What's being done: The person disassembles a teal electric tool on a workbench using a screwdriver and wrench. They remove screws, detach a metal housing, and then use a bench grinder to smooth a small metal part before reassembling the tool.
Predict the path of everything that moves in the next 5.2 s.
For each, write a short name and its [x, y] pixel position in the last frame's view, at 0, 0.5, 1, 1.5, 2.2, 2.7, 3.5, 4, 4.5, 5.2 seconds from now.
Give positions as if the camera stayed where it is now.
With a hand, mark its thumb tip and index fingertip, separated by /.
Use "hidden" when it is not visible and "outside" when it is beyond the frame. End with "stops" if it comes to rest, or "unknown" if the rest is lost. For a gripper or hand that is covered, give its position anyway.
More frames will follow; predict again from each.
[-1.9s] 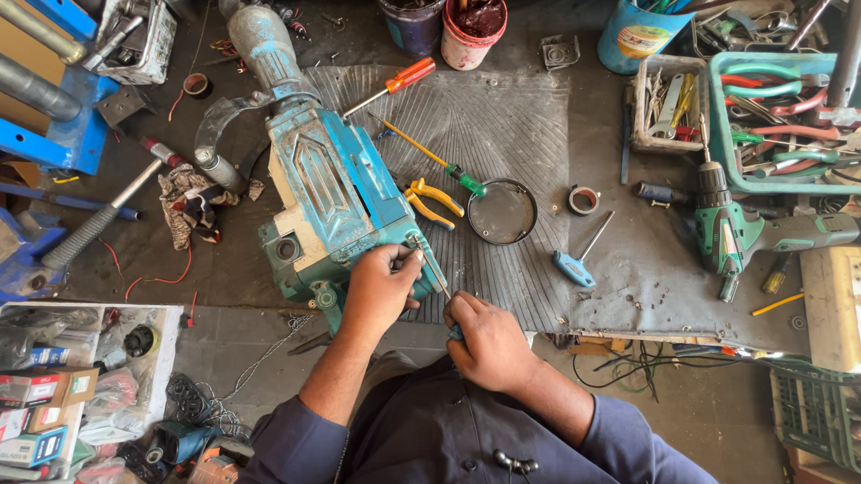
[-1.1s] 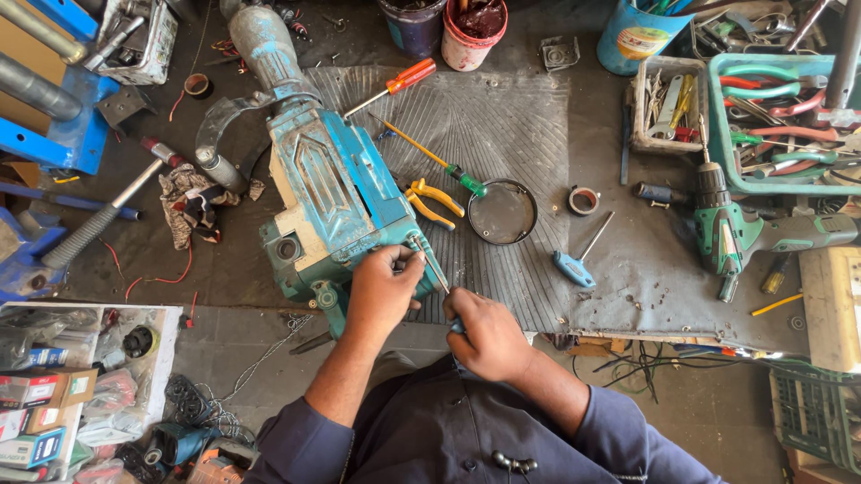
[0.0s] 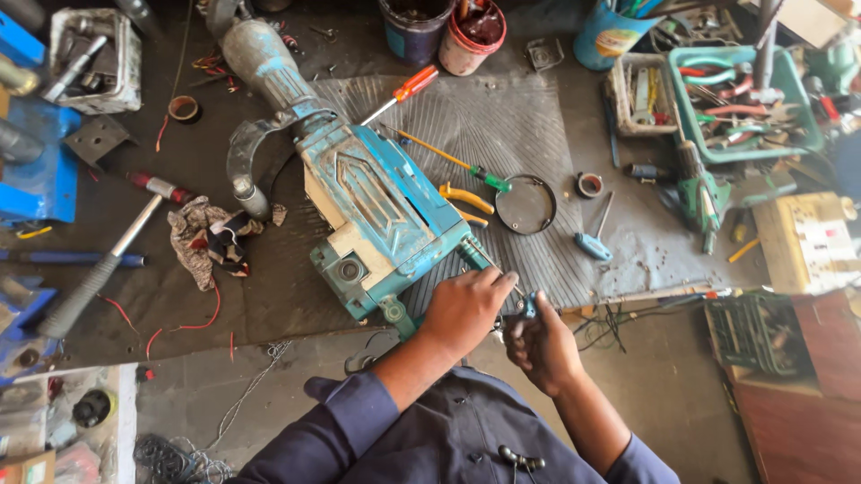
blue T-handle hex key: [523, 300] [524, 307] [532, 305] [531, 304] [537, 310] [532, 301] stops
left hand: [500, 293]/[512, 274] [496, 293]/[507, 277] [506, 295]/[521, 274] [510, 295]/[530, 269] [506, 295]/[532, 264] [498, 282]/[521, 255] [504, 278]/[525, 246] [516, 273]/[534, 246] [518, 273]/[538, 248] [531, 276]/[534, 255]
right hand: [540, 299]/[523, 323] [549, 305]/[533, 324] [527, 330]/[560, 309] [545, 298]/[531, 315] [540, 337]/[560, 310] [553, 325]/[559, 316] [558, 334]/[570, 314] [549, 313]/[540, 320] [555, 310]/[546, 317] [543, 306]/[543, 310]

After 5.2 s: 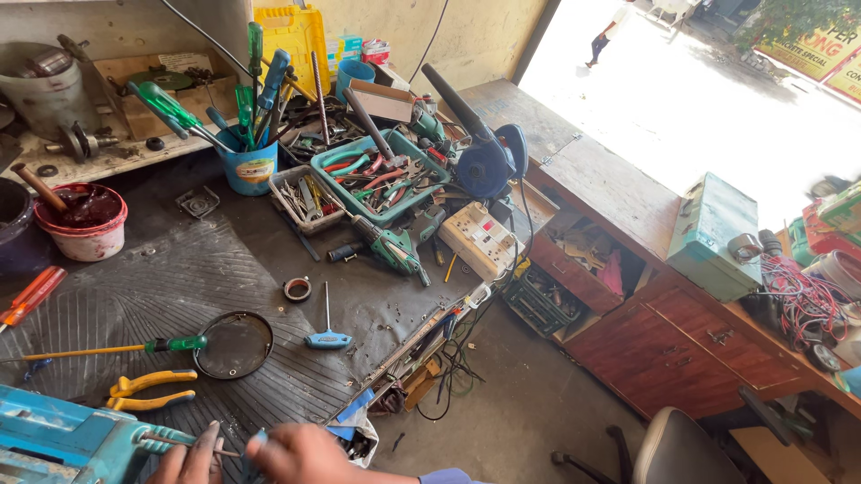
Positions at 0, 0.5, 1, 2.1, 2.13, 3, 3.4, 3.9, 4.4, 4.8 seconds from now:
blue T-handle hex key: [242, 453] [242, 453] [240, 457] [240, 456] [240, 455] [219, 464] [220, 449] [212, 461] [204, 454] [212, 465]
left hand: [235, 426]/[226, 403] [232, 425]/[227, 402] [230, 426]/[229, 402] [236, 424]/[231, 401] [236, 424]/[231, 400] [230, 444]/[244, 398] [212, 424]/[215, 405] [194, 470]/[190, 440] [186, 461]/[181, 440] [184, 463]/[187, 439]
right hand: [251, 454]/[267, 452] [254, 481]/[275, 437] [240, 441]/[250, 465] [232, 437]/[253, 479] [235, 432]/[249, 467] outside/[232, 476] [238, 481]/[228, 482] outside/[242, 481] [224, 480]/[237, 469] outside

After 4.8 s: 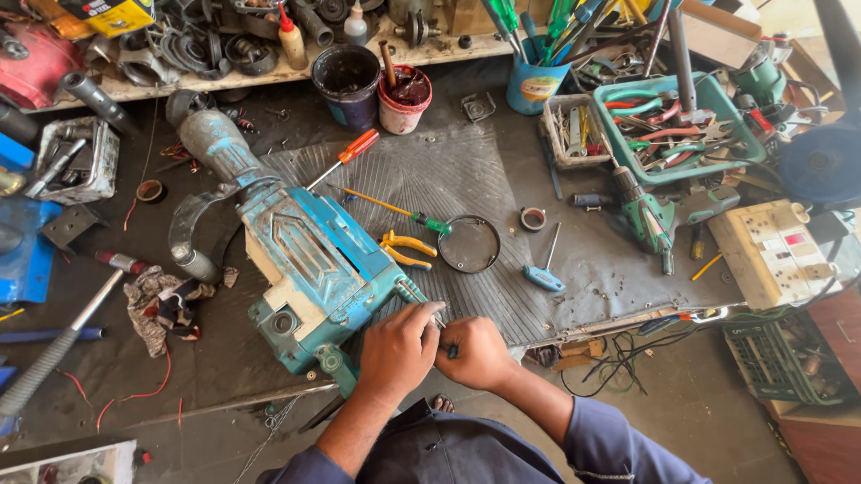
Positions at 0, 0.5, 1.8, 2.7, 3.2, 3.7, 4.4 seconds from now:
blue T-handle hex key: [444, 332] [434, 332] [387, 404] [385, 429] [370, 370] [375, 367] [375, 387]
left hand: [431, 320]/[438, 304] [420, 315]/[426, 296] [338, 348]/[354, 353] [351, 365]/[370, 361] [348, 358]/[371, 350] [352, 356]/[372, 347] [361, 361]/[366, 353]
right hand: [438, 353]/[446, 353] [450, 339]/[465, 355] [386, 445]/[419, 452] [381, 464]/[403, 478] [369, 412]/[382, 413] [385, 406]/[398, 408] [369, 430]/[399, 393]

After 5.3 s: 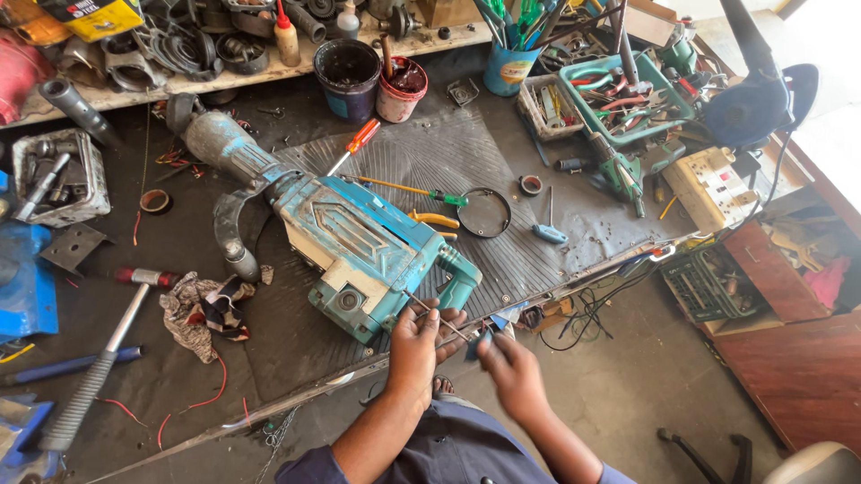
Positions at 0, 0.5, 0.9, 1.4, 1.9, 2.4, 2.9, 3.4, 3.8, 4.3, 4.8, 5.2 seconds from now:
blue T-handle hex key: [463, 335] [463, 333] [463, 330] [464, 330] [460, 331] [461, 331] [472, 324] [475, 328] [473, 332] [483, 333] [470, 338] [466, 339]
left hand: [432, 312]/[438, 303] [430, 313]/[435, 304] [433, 313]/[435, 304] [436, 310]/[438, 300] [438, 309]/[437, 301] [431, 310]/[425, 307] [439, 303]/[433, 299] [442, 306]/[433, 296] [453, 314]/[425, 294] [478, 329]/[466, 294] [471, 312]/[454, 296] [465, 320]/[444, 300]
right hand: [483, 341]/[486, 356] [473, 342]/[475, 359] [482, 329]/[470, 363] [477, 339]/[476, 337] [483, 328]/[484, 335] [498, 336]/[504, 346] [500, 346]/[512, 321] [503, 356]/[510, 320] [494, 338]/[495, 358] [495, 353]/[485, 321] [480, 361]/[480, 347] [486, 323]/[476, 353]

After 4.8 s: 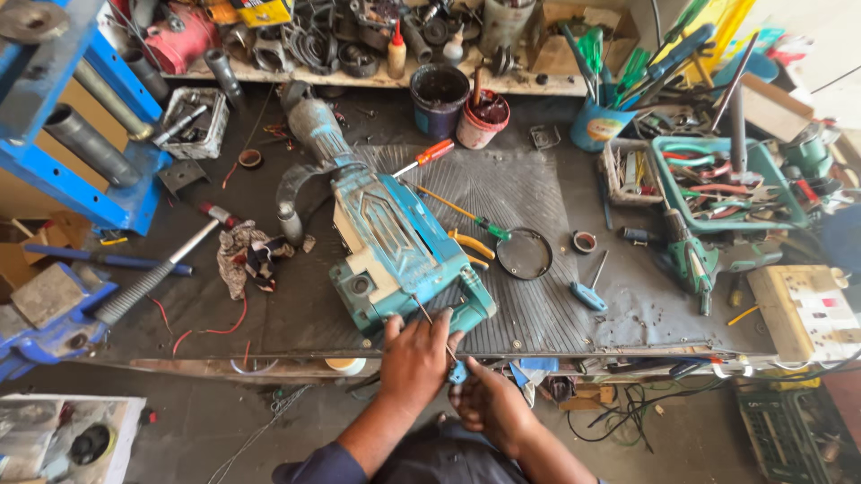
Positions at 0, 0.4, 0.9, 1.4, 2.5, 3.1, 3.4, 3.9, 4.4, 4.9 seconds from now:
left hand: [459, 332]/[447, 310] [451, 337]/[438, 311] [448, 341]/[439, 314] [450, 339]/[446, 315] [455, 336]/[453, 316] [441, 342]/[437, 319] stops
right hand: [456, 386]/[464, 375] [476, 352]/[458, 379] [448, 375]/[463, 373] [449, 374]/[467, 381] [463, 381]/[483, 366] [449, 373]/[460, 376] [439, 389]/[464, 373] [431, 388]/[452, 377] [428, 393]/[462, 371] [464, 358]/[449, 380]

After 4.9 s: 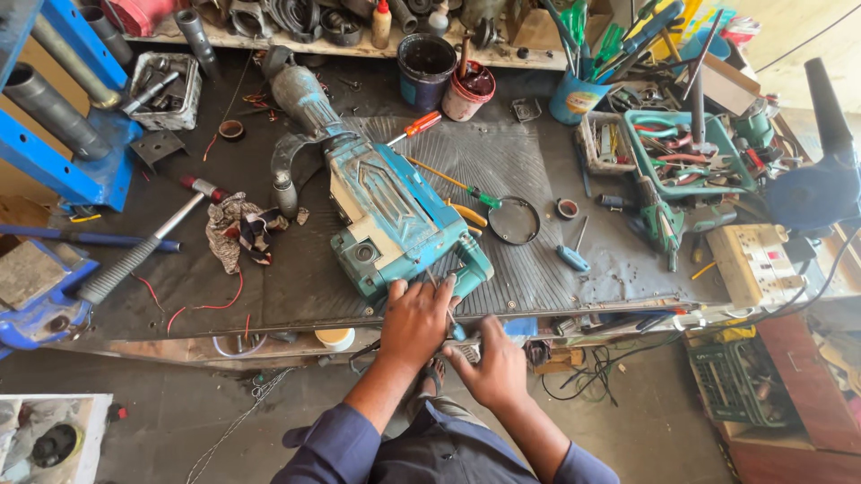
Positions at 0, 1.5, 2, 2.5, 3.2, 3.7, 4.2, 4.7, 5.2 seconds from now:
blue T-handle hex key: [452, 323] [460, 316] [462, 314] [459, 317] [452, 299] [452, 291] [446, 299] [441, 299] [545, 327]
left hand: [456, 299]/[451, 277] [452, 297]/[450, 265] [451, 295]/[451, 267] [453, 295]/[451, 271] [452, 306]/[454, 265] [451, 292]/[440, 253] [434, 324]/[438, 305] [424, 332]/[429, 313] [474, 293]/[477, 280]
right hand: [475, 313]/[460, 336] [470, 310]/[453, 337] [472, 313]/[462, 342] [480, 301]/[462, 338] [451, 336]/[463, 322] [450, 324]/[458, 314] [445, 331]/[456, 335] [462, 315]/[468, 329] [535, 328]/[553, 338]

